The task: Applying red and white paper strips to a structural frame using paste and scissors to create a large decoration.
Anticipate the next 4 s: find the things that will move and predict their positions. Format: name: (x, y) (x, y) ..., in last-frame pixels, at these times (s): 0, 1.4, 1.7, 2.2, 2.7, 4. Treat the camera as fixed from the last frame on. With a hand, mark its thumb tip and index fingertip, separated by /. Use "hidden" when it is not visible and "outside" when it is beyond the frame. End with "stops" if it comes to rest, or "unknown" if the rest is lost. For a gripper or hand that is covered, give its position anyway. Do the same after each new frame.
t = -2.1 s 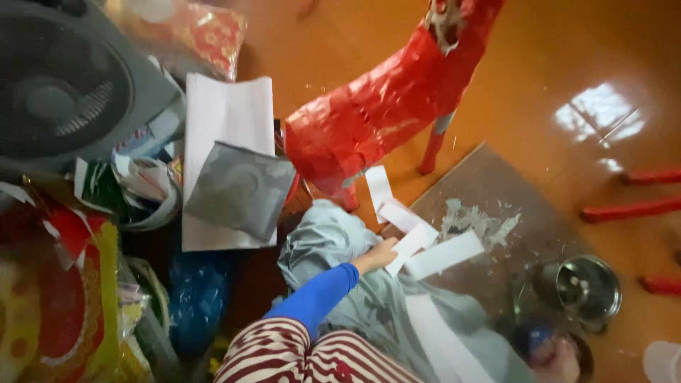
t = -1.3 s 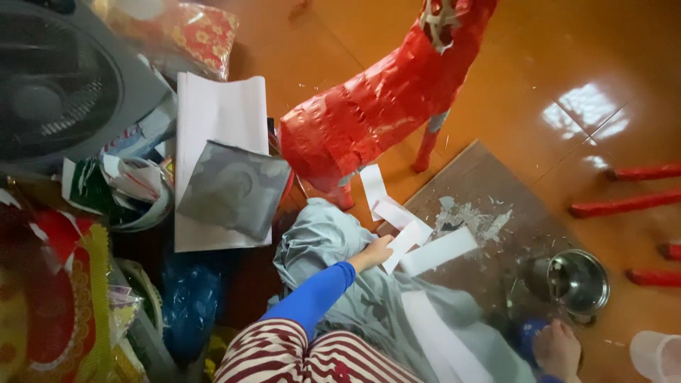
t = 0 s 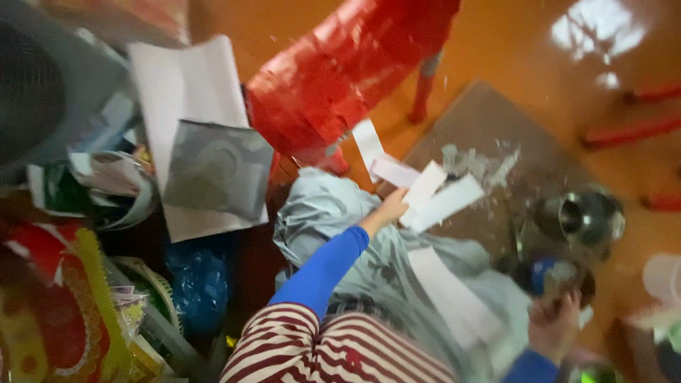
red-and-white paper strip: (422, 191) (430, 197) (430, 194) (432, 200) (430, 201) (434, 182)
long-handled paste brush: (561, 274) (433, 244) (437, 251) (446, 199) (446, 197) hidden
left hand: (412, 202)/(417, 188) (415, 206)/(418, 208) (416, 203)/(422, 208) (416, 205)/(421, 208) (417, 205)/(423, 208) (428, 177)/(440, 178)
right hand: (564, 295)/(564, 297) (427, 287)/(431, 265) (433, 295)/(440, 272) (443, 234)/(448, 221) (442, 235)/(450, 219) (478, 279)/(487, 257)

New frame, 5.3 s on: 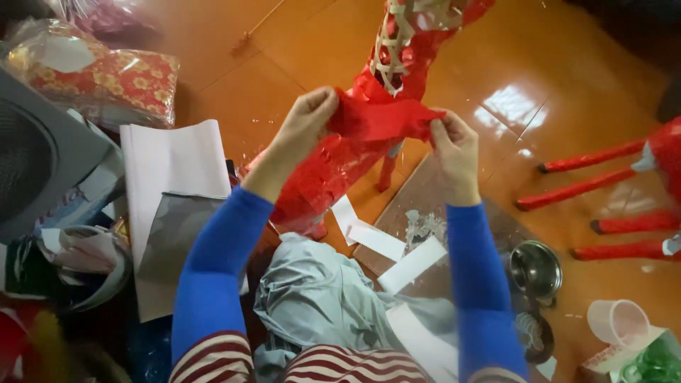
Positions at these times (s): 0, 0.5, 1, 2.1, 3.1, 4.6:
red-and-white paper strip: (381, 119) (386, 95) (382, 97) (381, 118) hidden hidden
red-and-white paper strip: (376, 240) (376, 240) (376, 240) (376, 240) (381, 240) (395, 244)
left hand: (339, 100)/(348, 108) (354, 34)/(366, 50) (362, 36)/(374, 48) (353, 62)/(381, 67) (374, 245)/(372, 239) (387, 247)/(390, 242)
right hand: (432, 123)/(426, 117) (417, 99)/(421, 112) (411, 96)/(415, 107) (407, 131)/(421, 99) (420, 295)/(417, 288) (531, 310)/(532, 318)

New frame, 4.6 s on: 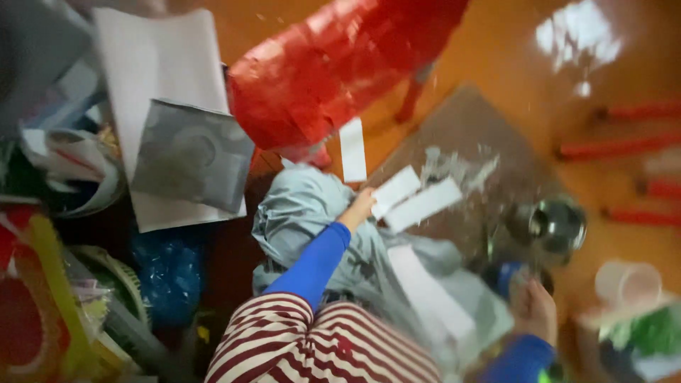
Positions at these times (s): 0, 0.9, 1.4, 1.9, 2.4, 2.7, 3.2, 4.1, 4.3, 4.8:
red-and-white paper strip: (395, 191) (401, 194) (399, 195) (399, 196) (401, 198) (403, 194) (424, 208) outside outside outside
long-handled paste brush: hidden (404, 228) (418, 248) (428, 202) (435, 209) hidden hidden (558, 226) stops
left hand: (387, 194)/(391, 189) (383, 201)/(389, 205) (381, 201)/(391, 206) (382, 201)/(388, 205) (384, 202)/(392, 207) (389, 196)/(400, 200) (405, 199)/(412, 206) outside outside outside
right hand: (530, 277)/(528, 285) (400, 270)/(409, 247) (409, 285)/(417, 265) (411, 242)/(424, 217) (415, 252)/(424, 230) (431, 289)/(437, 276) (460, 223)/(466, 210) outside outside outside

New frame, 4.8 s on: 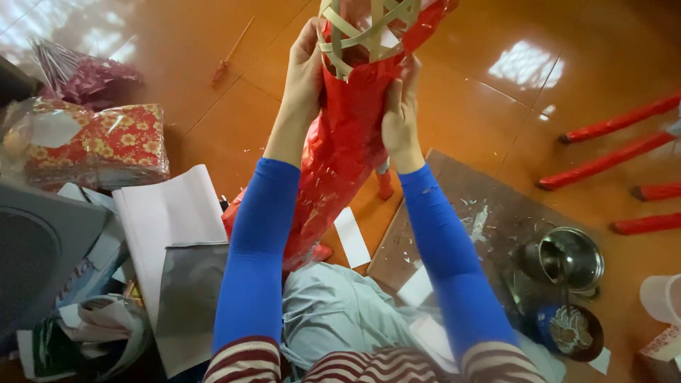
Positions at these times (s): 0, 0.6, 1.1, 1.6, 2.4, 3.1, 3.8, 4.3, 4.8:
red-and-white paper strip: (355, 90) (358, 66) hidden hidden hidden hidden hidden hidden hidden
red-and-white paper strip: (351, 237) (351, 237) (351, 237) (351, 237) (336, 221) (390, 230) (392, 232) (394, 229) (399, 235)
long-handled paste brush: (565, 289) (565, 289) (565, 289) hidden hidden hidden (411, 218) (406, 215) (409, 251)
left hand: (327, 32)/(334, 33) (315, 27)/(310, 35) unknown
right hand: (401, 78)/(406, 58) (402, 70)/(411, 41) (353, 83)/(384, 57) (392, 207)/(391, 212) (573, 263)/(572, 263) (551, 259)/(550, 257) (419, 256)/(415, 238) (415, 260)/(412, 235) (410, 298)/(411, 279)

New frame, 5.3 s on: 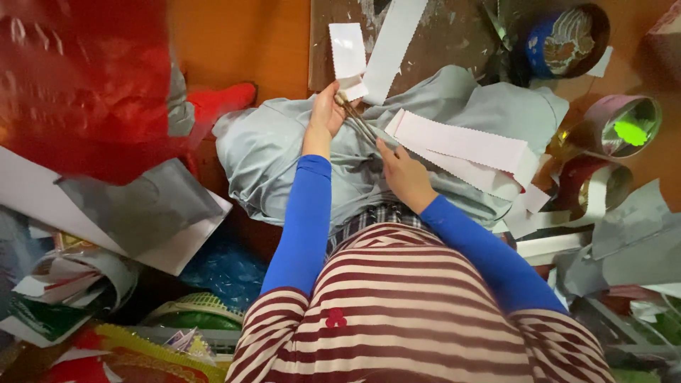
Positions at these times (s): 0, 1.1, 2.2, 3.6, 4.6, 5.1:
red-and-white paper strip: (348, 59) (341, 67) (352, 50) hidden outside outside
long-handled paste brush: (359, 120) (369, 51) (563, 9) stops
left hand: (338, 81)/(350, 77) (339, 91)/(350, 86) (330, 59)/(351, 42) unknown
right hand: (385, 162)/(378, 141) (391, 112)/(383, 72) (457, 18)/outside unknown

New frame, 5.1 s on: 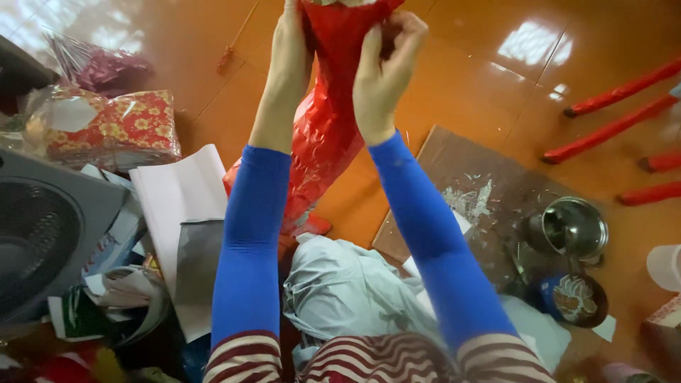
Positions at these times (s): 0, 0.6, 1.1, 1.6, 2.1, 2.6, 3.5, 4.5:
long red-and-white paper strip: (460, 223) (460, 223) (460, 223) (430, 227) (411, 226) stops
long-handled paste brush: (571, 255) (571, 255) hidden hidden hidden (571, 209) (559, 239) (410, 258)
left hand: outside/(315, 5) (286, 5)/(309, 24) (387, 221)/(391, 224) (398, 257)/(384, 241) (385, 259)/(384, 249) (385, 252)/(388, 248) (393, 253)/(397, 247) (393, 249)/(398, 251)
right hand: (379, 28)/(391, 19) (429, 37)/(419, 44) (441, 257)/(441, 267) (459, 277)/(458, 269) (547, 238)/(557, 239) (548, 225)/(550, 227) (552, 277)/(541, 272) (411, 316)/(413, 296)

